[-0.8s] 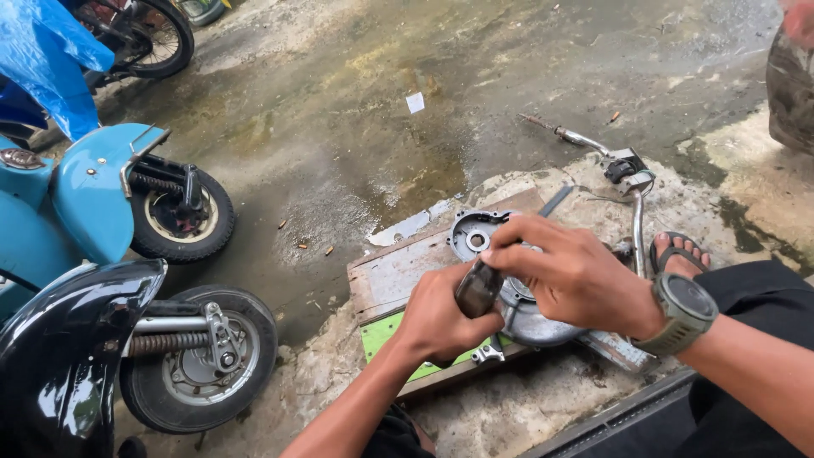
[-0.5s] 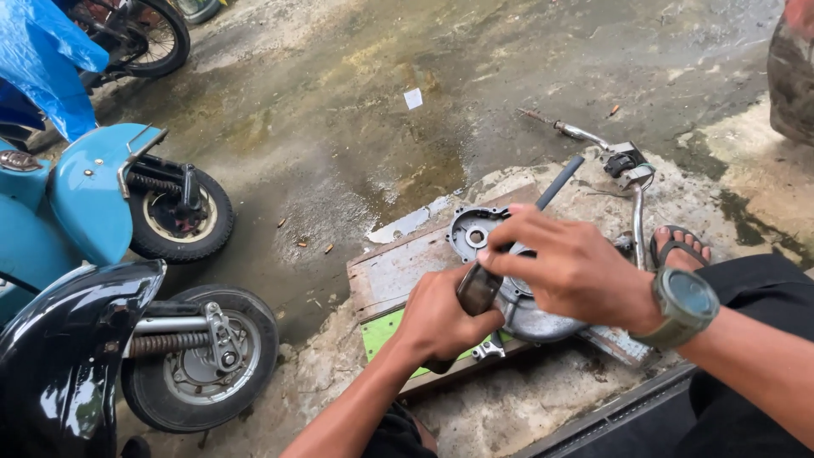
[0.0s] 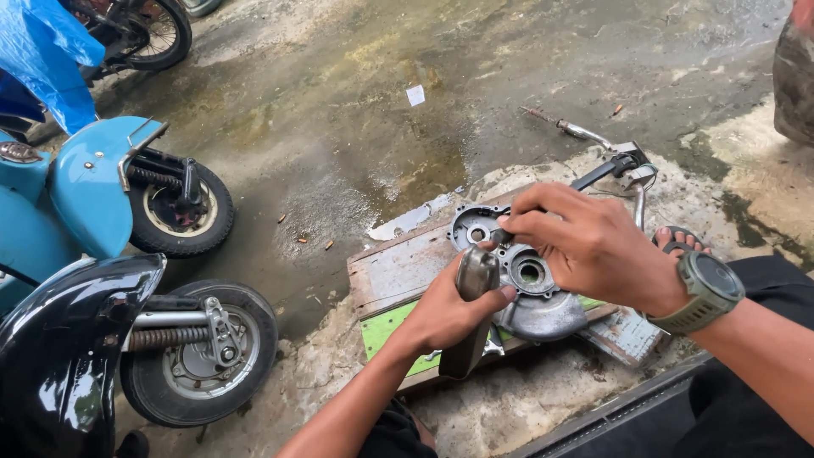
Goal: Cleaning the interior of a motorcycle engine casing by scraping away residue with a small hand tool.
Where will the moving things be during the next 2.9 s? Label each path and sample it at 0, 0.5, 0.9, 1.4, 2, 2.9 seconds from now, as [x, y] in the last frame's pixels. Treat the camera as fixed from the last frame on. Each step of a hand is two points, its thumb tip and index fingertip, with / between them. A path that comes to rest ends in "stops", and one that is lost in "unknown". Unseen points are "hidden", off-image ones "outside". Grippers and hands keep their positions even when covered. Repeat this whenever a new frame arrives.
long thin metal scraper tool: [568, 193] [532, 206] [538, 194] [537, 206] [547, 192] [567, 182]
dark oblong sharpening stone: [469, 314] [480, 329] [475, 333] [475, 340] [473, 333] [471, 329]
left hand: [512, 294]/[498, 252] [518, 307]/[499, 305] [517, 311]/[501, 316] [520, 315]/[500, 316] [519, 315]/[498, 315] [507, 311]/[499, 304]
right hand: [521, 231]/[516, 239] [502, 259]/[489, 264] [523, 246]/[501, 265] [517, 244]/[502, 263] [533, 239]/[499, 260] [564, 223]/[519, 225]

